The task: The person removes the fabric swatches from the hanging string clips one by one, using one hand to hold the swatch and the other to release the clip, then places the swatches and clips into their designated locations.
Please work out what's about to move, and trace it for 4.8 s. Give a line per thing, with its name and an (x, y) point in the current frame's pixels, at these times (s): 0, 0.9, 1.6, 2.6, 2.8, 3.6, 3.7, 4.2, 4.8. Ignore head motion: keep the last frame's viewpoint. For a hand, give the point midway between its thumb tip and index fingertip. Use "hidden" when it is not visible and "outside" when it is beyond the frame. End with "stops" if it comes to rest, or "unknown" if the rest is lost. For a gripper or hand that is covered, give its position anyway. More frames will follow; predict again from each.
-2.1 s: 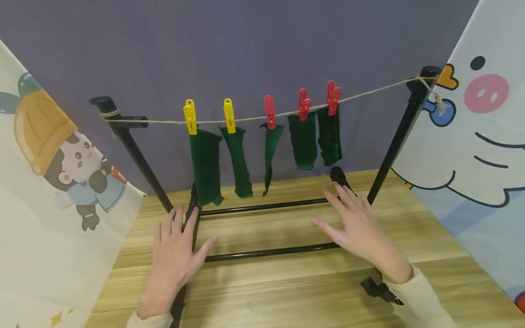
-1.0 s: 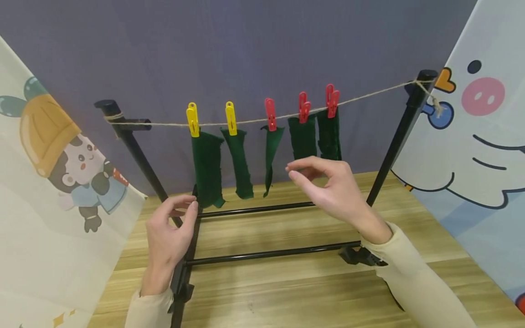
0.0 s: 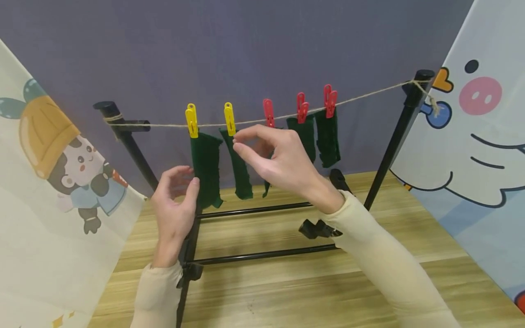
left hand: (191, 174) (192, 159) (198, 153) (199, 154) (200, 153) (200, 153) (200, 154) (201, 156) (202, 159)
right hand: (236, 145) (199, 121) (184, 124) (187, 120) (187, 118) (192, 110) stops

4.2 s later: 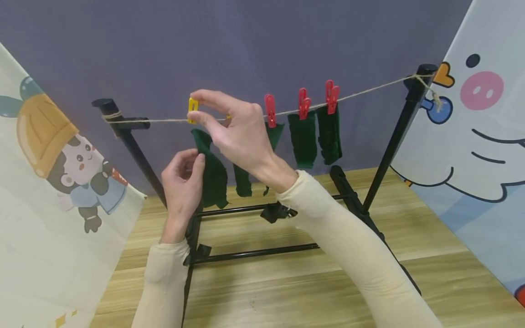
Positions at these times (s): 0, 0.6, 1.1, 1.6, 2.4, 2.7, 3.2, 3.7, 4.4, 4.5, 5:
wide green fabric swatch: (212, 169) (214, 172) (216, 176) (217, 180) (219, 192) (221, 198) (221, 212) (218, 227) (215, 240) (214, 241) (211, 251)
yellow clothespin: (193, 109) (195, 110) (200, 117) (210, 127) (242, 160) (257, 172) (280, 188) (298, 201) (314, 218) (317, 220) (327, 226)
left hand: (202, 154) (203, 157) (206, 161) (208, 165) (210, 178) (214, 186) (215, 199) (212, 216) (208, 229) (207, 230) (205, 243)
right hand: (192, 105) (193, 108) (199, 116) (209, 127) (242, 162) (259, 175) (287, 189) (307, 201) (322, 216) (325, 218) (335, 224)

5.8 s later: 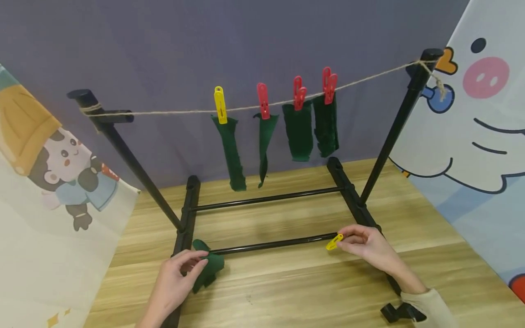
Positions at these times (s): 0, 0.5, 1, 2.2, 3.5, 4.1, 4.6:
wide green fabric swatch: (208, 265) (213, 264) (215, 273) (209, 276) stops
left hand: (207, 262) (214, 272) (213, 284) (208, 268) (209, 245) (209, 227) (214, 216)
right hand: (343, 242) (345, 247) (345, 251) (344, 243) (326, 207) (316, 193) (309, 176)

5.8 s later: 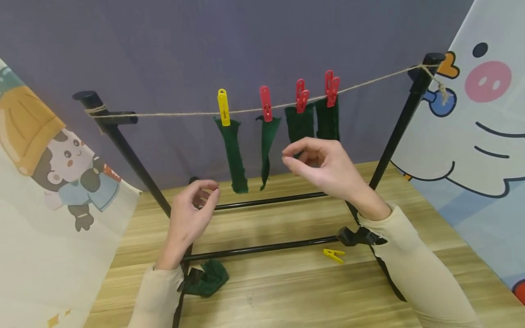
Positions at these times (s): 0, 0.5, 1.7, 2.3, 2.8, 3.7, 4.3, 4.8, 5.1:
left hand: (220, 190) (225, 178) (225, 148) (234, 149) (233, 151) (234, 153) (233, 152) stops
right hand: (288, 161) (280, 153) (251, 126) (227, 111) (224, 98) (216, 106) (223, 108) (226, 100) (228, 100)

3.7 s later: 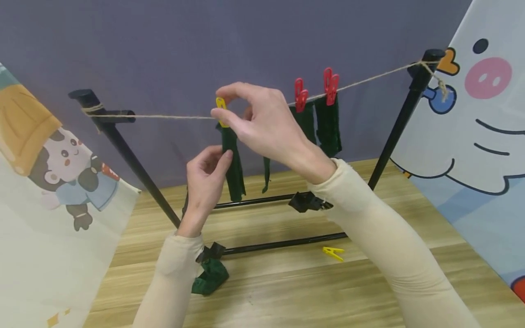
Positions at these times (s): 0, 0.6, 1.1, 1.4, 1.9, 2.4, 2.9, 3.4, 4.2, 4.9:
narrow green fabric swatch: (233, 162) (233, 162) (233, 161) (233, 159) (233, 158) (232, 159) (233, 162) (232, 165) (232, 169) (232, 173)
yellow clothespin: (221, 110) (225, 111) (224, 109) (225, 109) (228, 101) (232, 91) (230, 94) (231, 103) (244, 120) (254, 134)
left hand: (232, 152) (232, 151) (233, 150) (233, 148) (233, 149) (232, 150) (232, 152) (232, 156) (232, 160) (232, 166)
right hand: (214, 105) (222, 107) (224, 99) (226, 99) (231, 92) (238, 81) (232, 95) (232, 106) (242, 123) (255, 138)

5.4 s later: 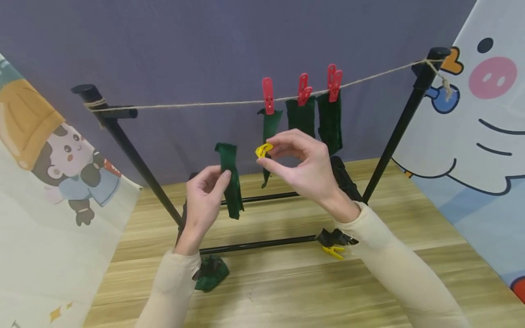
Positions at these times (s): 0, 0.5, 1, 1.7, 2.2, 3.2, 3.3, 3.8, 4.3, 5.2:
narrow green fabric swatch: (231, 180) (230, 191) (233, 204) (229, 221) (224, 232) (216, 252) (217, 255) (220, 267) stops
yellow clothespin: (263, 150) (271, 163) (280, 174) (291, 188) (297, 203) (313, 229) (313, 232) (316, 249) (319, 252) (321, 258)
left hand: (232, 173) (229, 185) (233, 200) (229, 217) (223, 229) (216, 253) (216, 255) (218, 273) (217, 273) (214, 258)
right hand: (266, 156) (275, 169) (284, 178) (297, 191) (305, 202) (322, 226) (322, 230) (323, 248) (328, 255) (328, 246)

